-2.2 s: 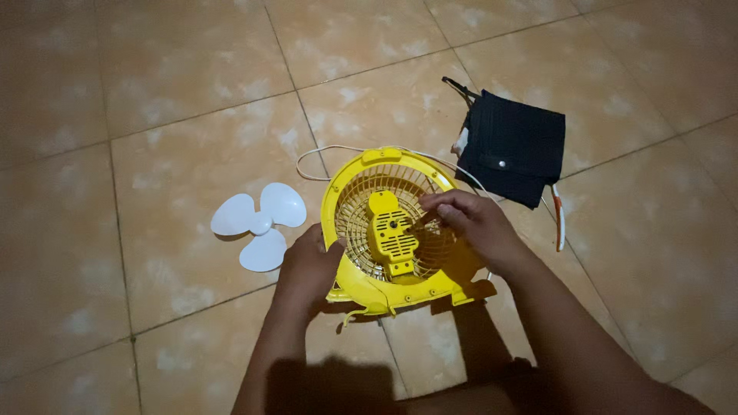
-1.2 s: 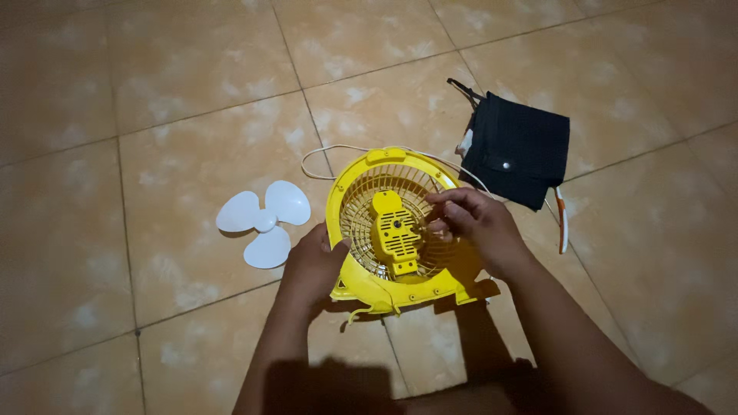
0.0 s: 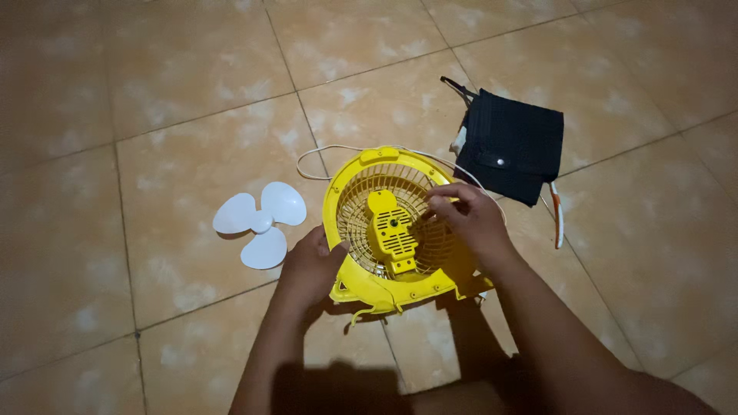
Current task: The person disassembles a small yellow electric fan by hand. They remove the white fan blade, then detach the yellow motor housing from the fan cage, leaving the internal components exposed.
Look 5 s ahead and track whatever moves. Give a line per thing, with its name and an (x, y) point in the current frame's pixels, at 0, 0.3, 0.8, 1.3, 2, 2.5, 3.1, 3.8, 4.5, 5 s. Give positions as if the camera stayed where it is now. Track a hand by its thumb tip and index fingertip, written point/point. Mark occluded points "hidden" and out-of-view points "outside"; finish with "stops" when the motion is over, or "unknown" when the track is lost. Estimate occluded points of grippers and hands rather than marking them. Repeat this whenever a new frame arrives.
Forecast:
small red-handled screwdriver: (426, 214) (426, 209) (433, 202) (407, 213) (399, 224) (402, 219) (397, 218) (404, 218) stops
left hand: (347, 246)/(340, 232) (347, 244)/(342, 231) (346, 245)/(339, 233) (350, 244)/(344, 229) (352, 246)/(347, 228) (353, 245)/(347, 226) (354, 245)/(353, 223) (358, 244)/(353, 216) stops
right hand: (433, 204)/(430, 194) (436, 210)/(427, 189) (443, 197)/(433, 177) (414, 212)/(402, 192) (395, 225)/(407, 219) (401, 218)/(412, 205) (406, 209)/(409, 198) (420, 204)/(414, 200) (419, 213)/(414, 204) (423, 218)/(409, 205)

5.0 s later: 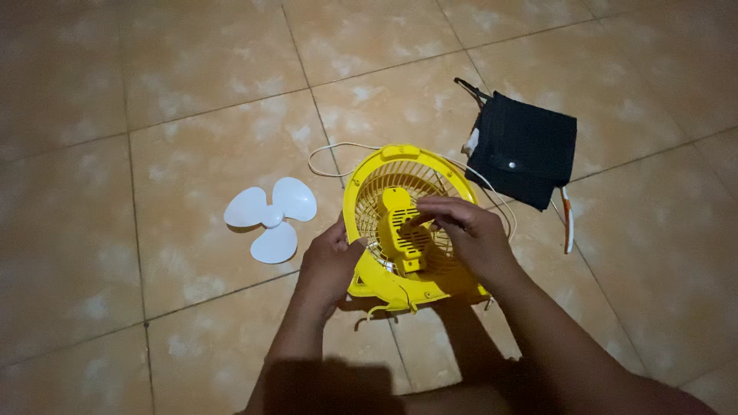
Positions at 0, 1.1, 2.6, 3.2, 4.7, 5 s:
left hand: (366, 240)/(362, 216) (357, 245)/(357, 229) stops
right hand: (435, 219)/(422, 205) (425, 210)/(419, 204) (416, 214)/(409, 203) (418, 214)/(408, 201) (406, 214)/(400, 201) (415, 211)/(409, 188)

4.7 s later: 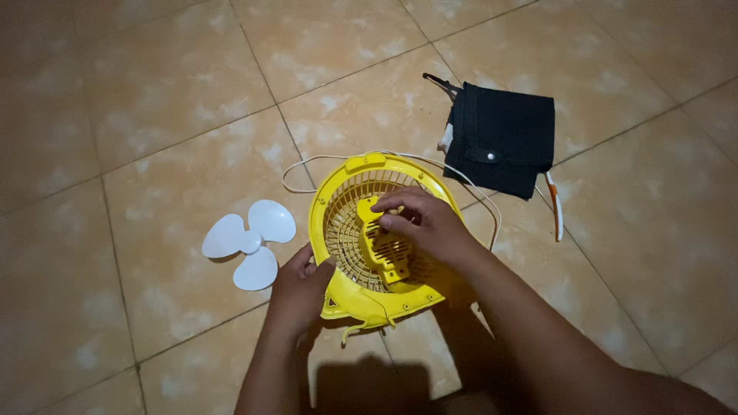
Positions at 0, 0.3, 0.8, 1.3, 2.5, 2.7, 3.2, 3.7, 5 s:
yellow fan cage with motor housing: (383, 236) (383, 236) (384, 239) (400, 245) (408, 243) stops
small red-handled screwdriver: (392, 217) (392, 212) (411, 195) (415, 191) (414, 188) (414, 191) (416, 187) stops
left hand: (334, 260)/(334, 243) (334, 259)/(336, 243) (338, 269)/(325, 235) (352, 270)/(344, 226) (361, 267)/(348, 220) stops
right hand: (385, 221)/(377, 208) (393, 217)/(385, 194) (419, 185)/(418, 169) (421, 186)/(424, 172) (416, 180)/(423, 172) (416, 177)/(415, 171) (425, 178)/(418, 170) (417, 179)/(414, 171) (425, 170)/(418, 169)

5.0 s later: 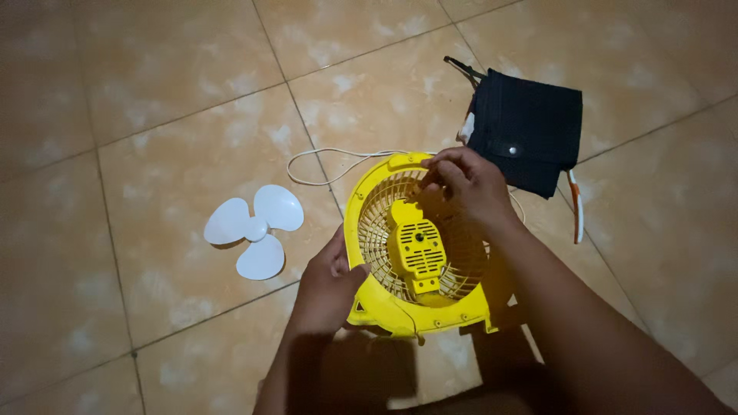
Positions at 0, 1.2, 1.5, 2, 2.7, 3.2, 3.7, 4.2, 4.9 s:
yellow fan cage with motor housing: (417, 241) (435, 239) (435, 240) (439, 242) (443, 240) (439, 242) (436, 242) (433, 240) (427, 239)
small red-handled screwdriver: (426, 181) (436, 181) (441, 178) (444, 185) (448, 182) (448, 176) (450, 174) (451, 177) (444, 174)
left hand: (368, 267)/(355, 220) (387, 265)/(371, 206) (390, 264)/(374, 204) (391, 266)/(377, 205) (393, 265)/(378, 205) (391, 264)/(372, 205) (388, 264)/(370, 205) (385, 262)/(365, 206) (378, 259)/(366, 205)
right hand: (440, 166)/(432, 165) (441, 181)/(446, 176) (442, 176)/(446, 159) (447, 181)/(469, 186) (449, 178)/(460, 178) (448, 172)/(459, 166) (438, 180)/(446, 165) (440, 179)/(444, 163) (437, 181)/(438, 157)

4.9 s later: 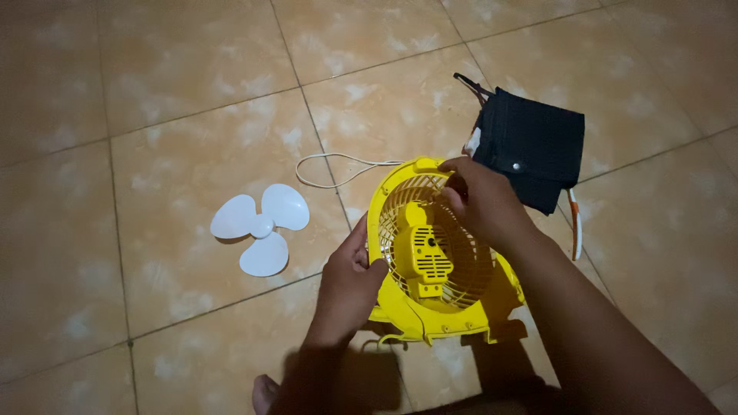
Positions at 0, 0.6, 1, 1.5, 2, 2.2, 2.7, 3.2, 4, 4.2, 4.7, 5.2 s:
yellow fan cage with motor housing: (432, 248) (426, 238) (418, 229) (421, 228) (423, 228) (420, 228) stops
small red-handled screwdriver: (451, 186) (460, 211) (469, 245) (444, 258) (442, 256) (440, 252) (452, 249) (439, 253) stops
left hand: (384, 264)/(374, 211) (376, 257)/(358, 212) (369, 251)/(350, 207) (373, 253)/(356, 205) (374, 251)/(358, 205) (374, 251)/(357, 203) (374, 250)/(359, 204) (372, 259)/(358, 231) (366, 263)/(350, 226) stops
right hand: (444, 193)/(446, 170) (466, 213)/(468, 204) (471, 257)/(470, 246) (455, 269)/(453, 256) (449, 274)/(456, 250) (446, 281)/(449, 259) (443, 248)/(456, 242) (435, 246)/(432, 258) (435, 267)/(436, 252) (441, 249)/(450, 240) (441, 250)/(452, 236) (437, 254)/(442, 238)

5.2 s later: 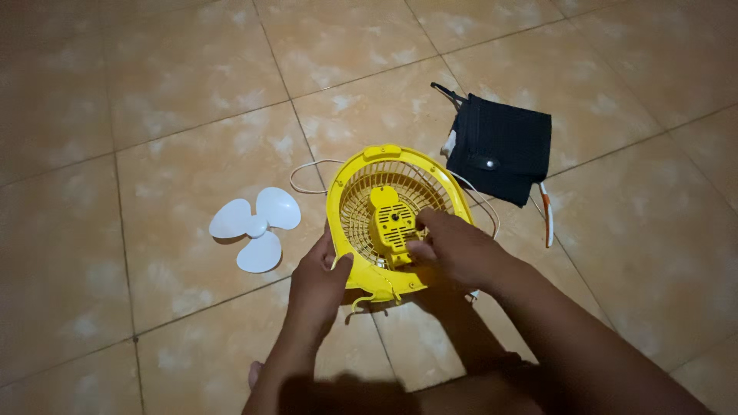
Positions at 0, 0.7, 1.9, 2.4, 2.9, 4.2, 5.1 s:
small red-handled screwdriver: (416, 243) (418, 244) (430, 246) (431, 244) (428, 253) (417, 245) (409, 246)
left hand: (350, 256)/(335, 223) (351, 259)/(333, 220) (358, 279)/(344, 250) (360, 276)/(344, 247) (362, 273)/(346, 245) (367, 272)/(353, 240) (364, 272)/(352, 237)
right hand: (418, 246)/(423, 232) (422, 246)/(424, 231) (428, 257)/(435, 241) (431, 253)/(434, 243) (436, 262)/(438, 256) (411, 259)/(421, 252) (420, 270)/(411, 254)

